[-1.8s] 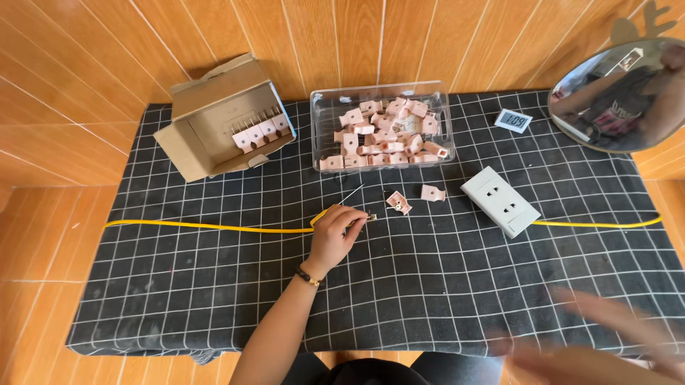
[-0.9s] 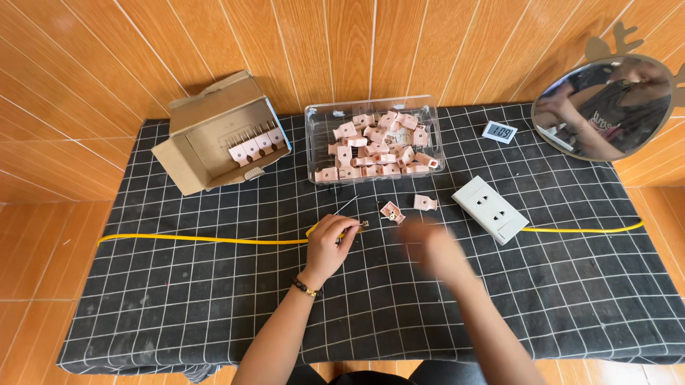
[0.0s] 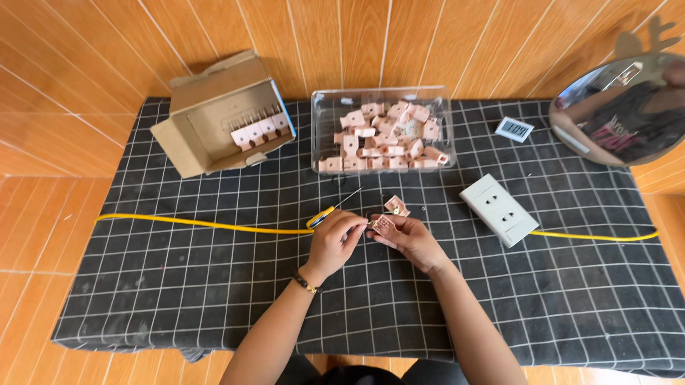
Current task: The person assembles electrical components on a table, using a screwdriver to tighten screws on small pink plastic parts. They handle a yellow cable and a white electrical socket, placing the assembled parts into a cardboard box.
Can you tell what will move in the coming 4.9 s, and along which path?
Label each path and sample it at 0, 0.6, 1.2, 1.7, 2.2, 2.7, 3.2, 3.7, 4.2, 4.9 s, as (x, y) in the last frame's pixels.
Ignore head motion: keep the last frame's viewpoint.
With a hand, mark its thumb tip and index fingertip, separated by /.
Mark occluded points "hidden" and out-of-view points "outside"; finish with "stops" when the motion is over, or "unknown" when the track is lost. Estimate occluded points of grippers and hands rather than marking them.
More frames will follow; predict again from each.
pink plug half with metal prongs: (383, 226) (381, 231) (383, 236) (397, 222) (425, 201) (418, 206) stops
yellow and blue screwdriver: (324, 215) (324, 215) (324, 215) (324, 215) (341, 203) (364, 222) stops
left hand: (363, 225)/(368, 223) (367, 229)/(371, 228) (367, 230)/(371, 230) (352, 220)/(356, 213) (333, 209)/(339, 199) (365, 230)/(367, 217) (368, 234)/(367, 223) (367, 229)/(366, 221) (362, 225)/(367, 218) (360, 222)/(363, 212)
right hand: (382, 226)/(373, 219) (374, 239)/(367, 232) (374, 238)/(366, 233) (392, 219)/(384, 223) (420, 197)/(412, 195) (408, 204)/(407, 197) (407, 207)/(409, 196) stops

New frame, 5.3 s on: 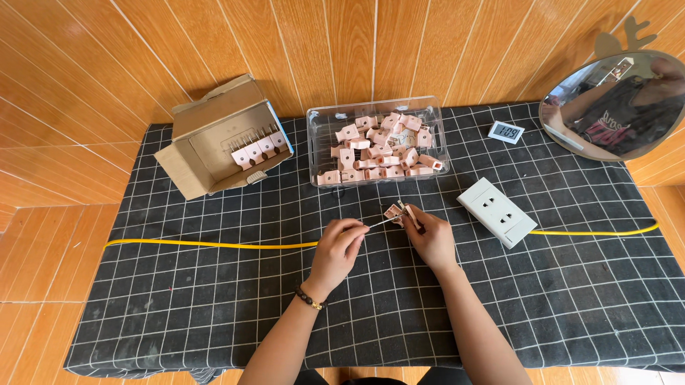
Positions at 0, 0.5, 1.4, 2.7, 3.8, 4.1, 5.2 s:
pink plug half with metal prongs: (411, 216) (409, 216) (411, 216) (399, 238) (395, 237) (399, 226) (385, 240)
yellow and blue screwdriver: (360, 230) (359, 231) (359, 232) (359, 269) (361, 257) (355, 261) (354, 260)
left hand: (362, 234)/(367, 224) (358, 231)/(361, 220) (361, 233)/(364, 225) (380, 246)/(386, 234) (366, 234)/(368, 218) (368, 236)/(372, 229) (368, 237)/(371, 232)
right hand: (406, 218)/(408, 207) (405, 219)/(407, 206) (403, 218)/(406, 208) (401, 234)/(387, 238) (392, 233)/(381, 233) (398, 224)/(386, 225) (383, 236)/(374, 236)

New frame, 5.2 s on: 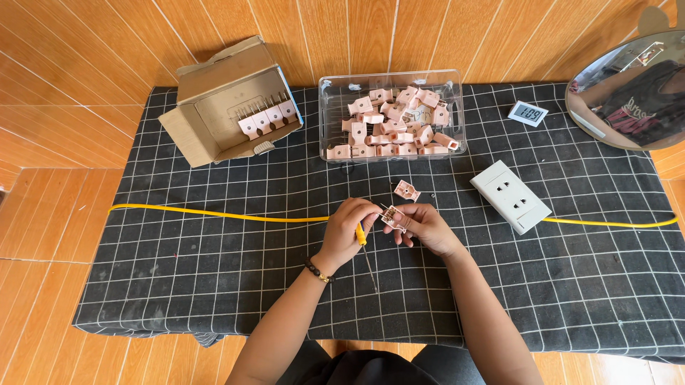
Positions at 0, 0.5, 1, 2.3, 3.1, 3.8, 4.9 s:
pink plug half with metal prongs: (394, 219) (400, 212) (422, 192) (418, 193) (416, 194) (405, 205) (400, 215)
yellow and blue screwdriver: (362, 237) (345, 223) (361, 200) (367, 213) (368, 212) (360, 203) (368, 222)
left hand: (377, 215)/(381, 210) (360, 205)/(363, 196) (361, 208)/(362, 188) (372, 217)/(375, 209) (371, 214)/(375, 205) (363, 208)/(365, 196) (370, 214)/(377, 212)
right hand: (393, 215)/(382, 214) (399, 211)/(393, 207) (418, 192)/(419, 186) (412, 197)/(416, 191) (409, 199)/(412, 195) (402, 203)/(394, 205) (399, 212)/(391, 213)

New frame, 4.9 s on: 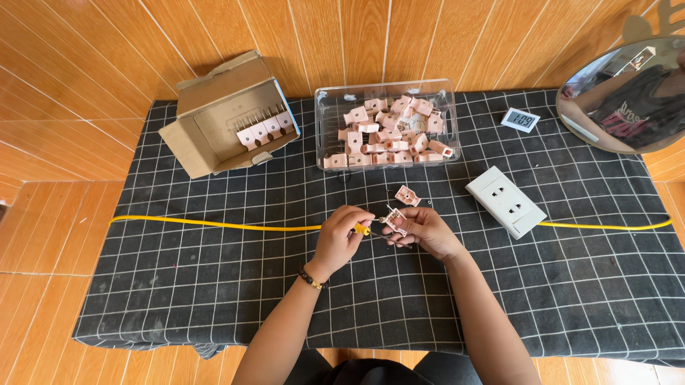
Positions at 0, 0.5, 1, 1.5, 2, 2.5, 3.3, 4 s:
pink plug half with metal prongs: (396, 222) (390, 229) (394, 224) (418, 198) stops
left hand: (366, 222)/(373, 219) (367, 228)/(376, 223) (366, 223)/(370, 212) (369, 225)/(369, 206) (370, 227)/(369, 214) (369, 223)/(368, 217) (363, 218)/(366, 205) (366, 220)/(368, 206)
right hand: (395, 219)/(387, 220) (387, 226)/(379, 224) (391, 220)/(385, 221) (415, 196)/(413, 193) (414, 197)/(414, 193) (412, 200)/(414, 195) stops

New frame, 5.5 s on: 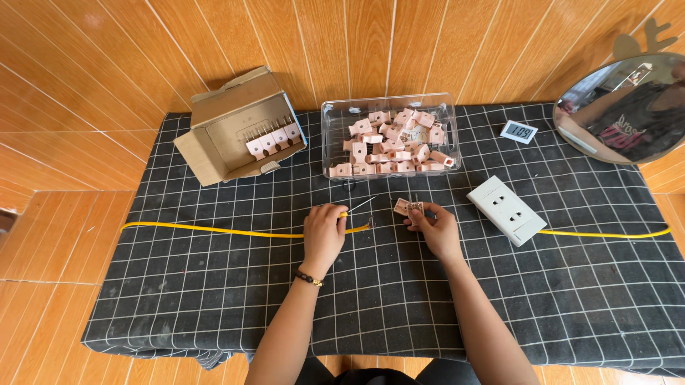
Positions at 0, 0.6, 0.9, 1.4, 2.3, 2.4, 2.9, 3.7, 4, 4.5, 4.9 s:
pink plug half with metal prongs: (415, 210) (409, 219) (400, 226) (398, 225) (388, 226) (388, 226) (383, 230) (375, 225) stops
pink plug cover half: (402, 206) (392, 217) (389, 224) (383, 225) (384, 225) (384, 225) (381, 226) (372, 222) stops
left hand: (342, 220)/(345, 210) (387, 235)/(389, 214) (386, 235)/(390, 214) (385, 238)/(381, 211) (387, 239)/(385, 215) (388, 238)/(385, 215) (378, 226)/(372, 221) (374, 221)/(366, 228) stops
right hand: (416, 210)/(414, 206) (411, 212)/(401, 212) (400, 220)/(391, 222) (396, 222)/(390, 223) (392, 220)/(379, 216) (392, 221)/(379, 215) (384, 232)/(380, 218) (387, 227)/(388, 206) (398, 221)/(396, 208) (406, 220)/(405, 215) (415, 223)/(412, 218)

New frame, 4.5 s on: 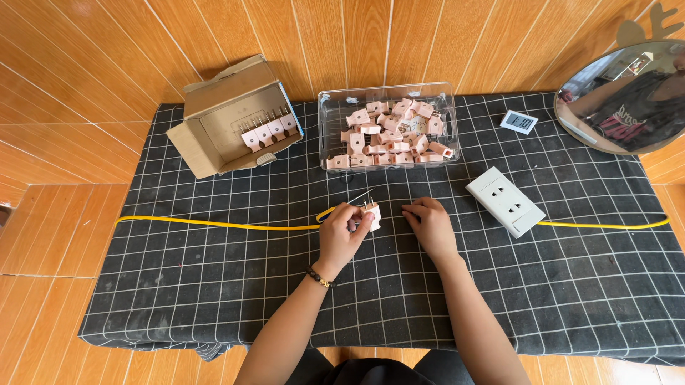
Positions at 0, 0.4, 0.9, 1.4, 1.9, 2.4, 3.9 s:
tiny metal screw: hidden hidden hidden hidden (414, 211) (387, 220) hidden
left hand: (371, 214)/(364, 220) (372, 215)/(364, 220) (371, 217)/(364, 221) (378, 226)/(369, 227) (377, 226)/(369, 227) (368, 214)/(366, 214) (379, 219)/(381, 226)
right hand: (404, 213)/(404, 207) (413, 216)/(411, 211) (415, 214)/(416, 212) (416, 215)/(416, 213) (417, 215)/(418, 212) (388, 222)/(390, 220) (384, 222)/(386, 214)

